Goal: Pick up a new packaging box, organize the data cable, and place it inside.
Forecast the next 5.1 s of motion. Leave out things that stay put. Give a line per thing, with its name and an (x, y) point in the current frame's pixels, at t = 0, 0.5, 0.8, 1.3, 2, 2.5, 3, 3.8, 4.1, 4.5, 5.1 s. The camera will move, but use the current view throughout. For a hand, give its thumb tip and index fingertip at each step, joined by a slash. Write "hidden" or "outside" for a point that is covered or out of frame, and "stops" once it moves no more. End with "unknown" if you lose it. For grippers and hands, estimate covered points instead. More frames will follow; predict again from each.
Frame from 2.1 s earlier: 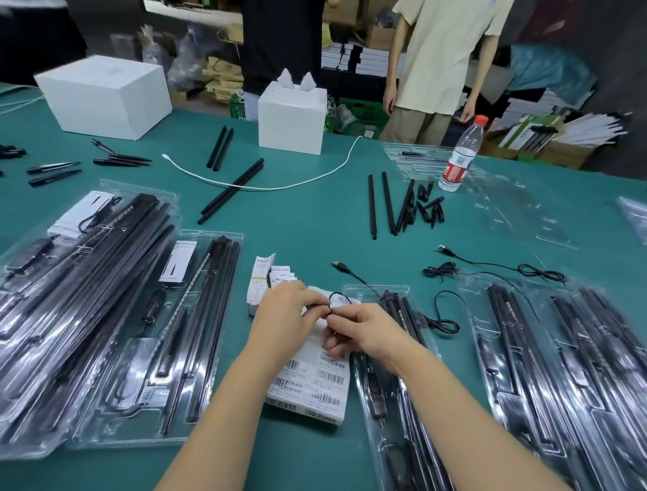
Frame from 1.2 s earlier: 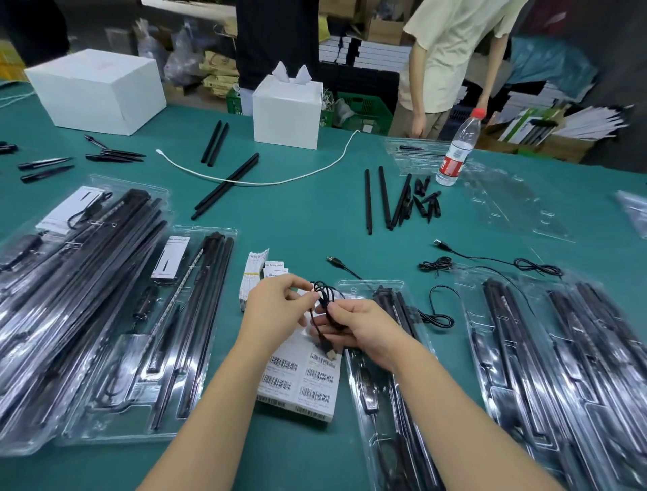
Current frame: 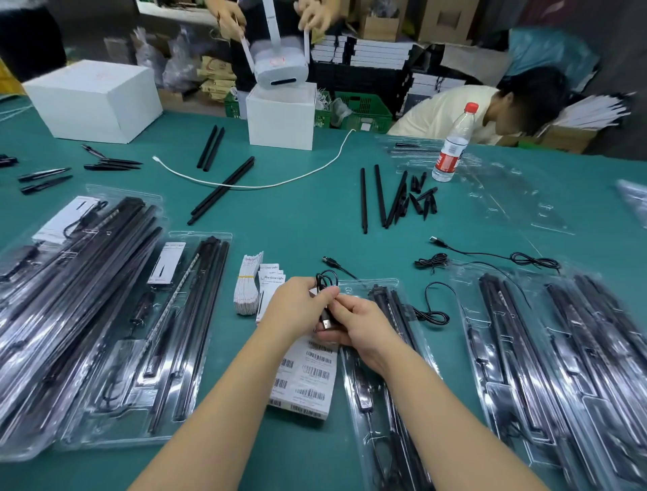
clear blister package with black rods: (392, 391) (392, 391) (392, 391) (392, 391) (392, 391) (396, 394) (399, 397) (406, 399) stops
coiled black data cable: (327, 295) (321, 302) (322, 299) (320, 296) (331, 285) (335, 284) (354, 297) (345, 315) (341, 324) (351, 324) (345, 322)
left hand: (334, 285)/(328, 301) (327, 290)/(324, 305) (326, 292)/(324, 303) (318, 289)/(321, 293) (334, 282)/(333, 287) (337, 281)/(328, 289) (334, 297)/(343, 299) (319, 316)/(340, 309) (317, 328)/(338, 324) (320, 330)/(339, 326) (323, 326)/(341, 321)
right hand: (326, 300)/(313, 304) (329, 300)/(311, 309) (326, 300)/(326, 318) (334, 282)/(327, 274) (342, 280)/(332, 288) (334, 331)/(358, 284) (344, 334)/(358, 296) (359, 331)/(373, 287) (366, 326)/(377, 287) (340, 340)/(366, 287) (360, 333)/(372, 288)

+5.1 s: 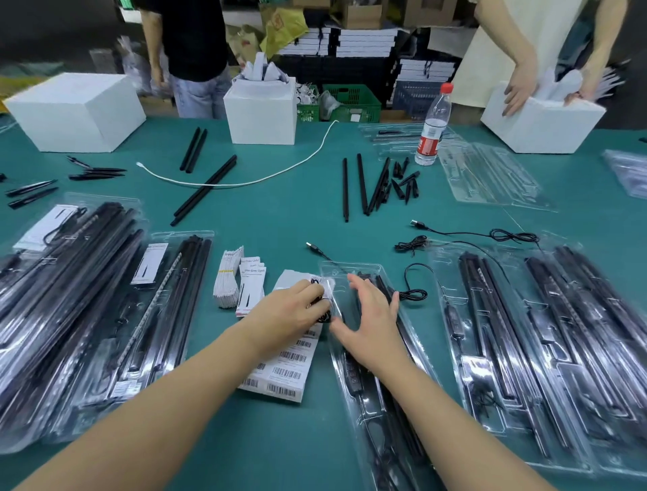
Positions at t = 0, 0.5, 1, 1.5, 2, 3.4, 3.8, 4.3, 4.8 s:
coiled black data cable: (322, 308) (323, 307) (325, 305) (328, 300) (340, 307) (340, 307) (338, 305) stops
left hand: (301, 313)/(318, 306) (307, 323)/(323, 305) (323, 325)/(332, 315) (328, 331)/(329, 329) (316, 327)/(331, 299) (321, 313)/(330, 291) (303, 316)/(309, 309) (299, 344)/(297, 334) (260, 287)/(243, 289)
right hand: (335, 316)/(348, 272) (332, 312)/(349, 273) (334, 313)/(350, 274) (333, 316)/(348, 275) (332, 319)/(337, 288) (329, 319)/(337, 290) (327, 312)/(335, 293) (326, 309)/(335, 289) (317, 320)/(334, 293)

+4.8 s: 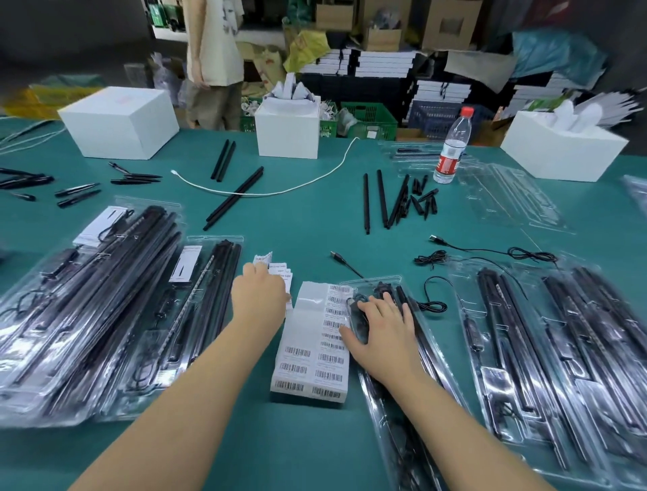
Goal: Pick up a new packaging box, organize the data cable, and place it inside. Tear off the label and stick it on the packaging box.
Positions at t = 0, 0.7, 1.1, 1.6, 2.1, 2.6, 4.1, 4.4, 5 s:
coiled black data cable: (358, 314) (360, 312) (361, 313) (363, 313) (365, 313) (366, 313) (373, 315) (376, 315) hidden
white product card: hidden (291, 269) (285, 273) (322, 286) (343, 307) (338, 305) (353, 305) (361, 311) (366, 314)
left hand: (288, 292)/(271, 292) (273, 274)/(270, 277) (277, 275)/(266, 276) (312, 288)/(311, 290) (336, 307)/(338, 309) (329, 305)/(332, 300) (344, 297)/(349, 294) (354, 288)/(361, 302) (362, 304)/(365, 307)
right hand: (342, 325)/(357, 301) (349, 319)/(360, 297) (347, 323)/(358, 297) (351, 320)/(361, 292) (357, 322)/(364, 296) (353, 320)/(365, 296) (356, 323)/(370, 292) stops

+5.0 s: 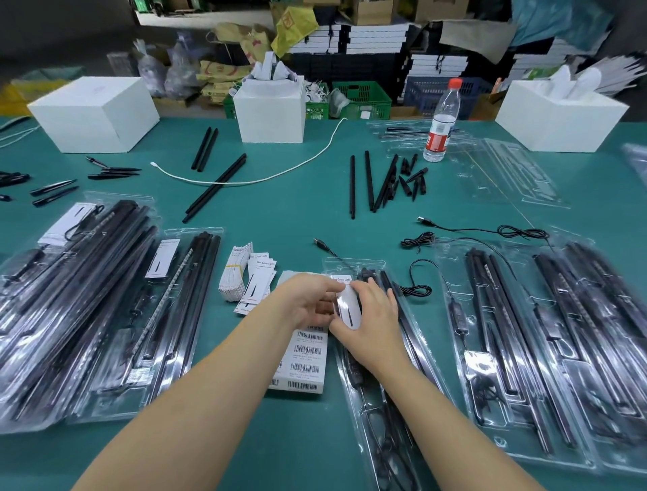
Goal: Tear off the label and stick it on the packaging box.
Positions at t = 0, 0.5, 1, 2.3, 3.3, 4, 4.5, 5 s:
clear blister package with black rods: (389, 372) (389, 372) (390, 369) (380, 354) (375, 354) (374, 352) (371, 347) (352, 316)
white product card: (347, 302) (342, 306) (340, 306) (330, 300) (331, 303) (329, 305) (326, 299) (307, 266)
left hand: (342, 291)/(346, 295) (342, 298)/(319, 298) (337, 282)/(323, 295) (310, 258)/(301, 263) (322, 260)/(318, 265) (317, 264)/(308, 264) (314, 257)/(310, 258) (284, 233)/(307, 249)
right hand: (334, 314)/(349, 281) (321, 320)/(345, 283) (327, 317)/(344, 286) (326, 240)/(331, 251) (328, 262)/(320, 262) (318, 266)/(314, 258) (317, 259)/(313, 255) (295, 233)/(322, 244)

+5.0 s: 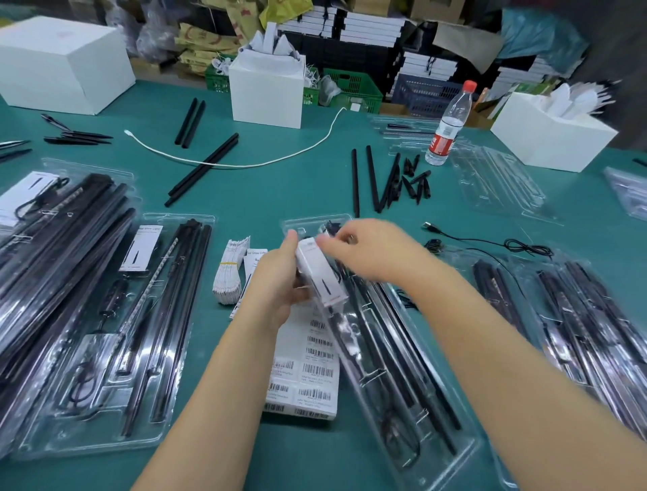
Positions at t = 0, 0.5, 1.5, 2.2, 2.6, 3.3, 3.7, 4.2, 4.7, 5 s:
clear blister package with black rods: (374, 334) (387, 272) (389, 313) (384, 314) stops
coiled black data cable: hidden (364, 173) (386, 236) (390, 244) stops
white product card: (321, 272) (377, 188) (393, 243) (395, 252) stops
sheet of barcode labels: (305, 354) (305, 354) (305, 354) (306, 346) (318, 279) (358, 285) (352, 292) (350, 293) stops
small barcode sticker: hidden hidden hidden hidden hidden (341, 282) (338, 292) stops
left hand: (295, 232)/(320, 252) (343, 243)/(317, 236) (308, 269)/(303, 266) (298, 289)/(293, 267) (284, 229)/(269, 204) (348, 281)/(360, 270) (352, 295)/(360, 282) (350, 300)/(350, 284) (349, 298)/(353, 294) (348, 300)/(350, 301)
right hand: (314, 235)/(338, 249) (368, 208)/(358, 202) (399, 300)/(411, 282) (361, 308)/(355, 298) (369, 269)/(332, 290) (366, 288)/(357, 282) (364, 292)/(353, 280) (357, 297)/(348, 286) stops

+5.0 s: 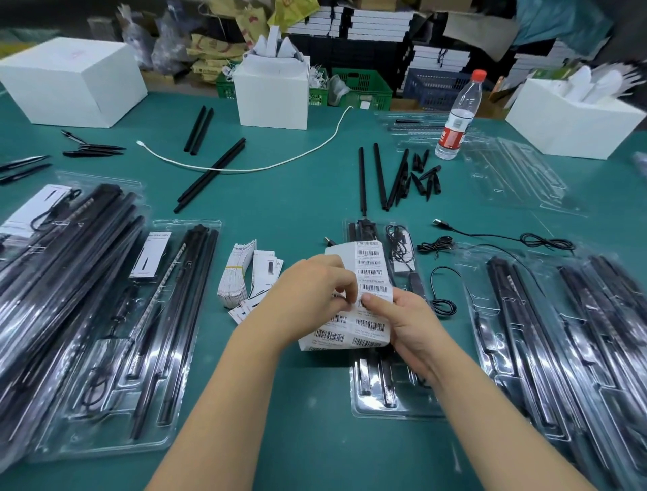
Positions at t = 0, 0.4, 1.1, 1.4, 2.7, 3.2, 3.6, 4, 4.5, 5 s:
sheet of barcode labels: (352, 297) (340, 299) (329, 303) stops
small barcode sticker: (344, 297) (295, 248) (426, 346) (429, 349) (426, 355) (426, 356) (426, 353) (425, 354) (424, 351) (426, 358)
left hand: (352, 301)/(354, 302) (296, 247)/(288, 235) (425, 328)/(427, 329) (430, 329)/(430, 333) (428, 334)/(423, 337) (428, 332)/(421, 335) (440, 354)/(420, 322) (435, 332)/(414, 328) (437, 373)/(416, 333) (436, 339)/(412, 323)
right hand: (360, 296)/(352, 287) (359, 289)/(345, 293) (438, 335)/(429, 333) (432, 364)/(430, 340) (431, 369)/(441, 351) (433, 366)/(440, 349) (433, 374)/(446, 363) (438, 378)/(447, 365) (452, 360)/(449, 366) (462, 354)/(443, 346)

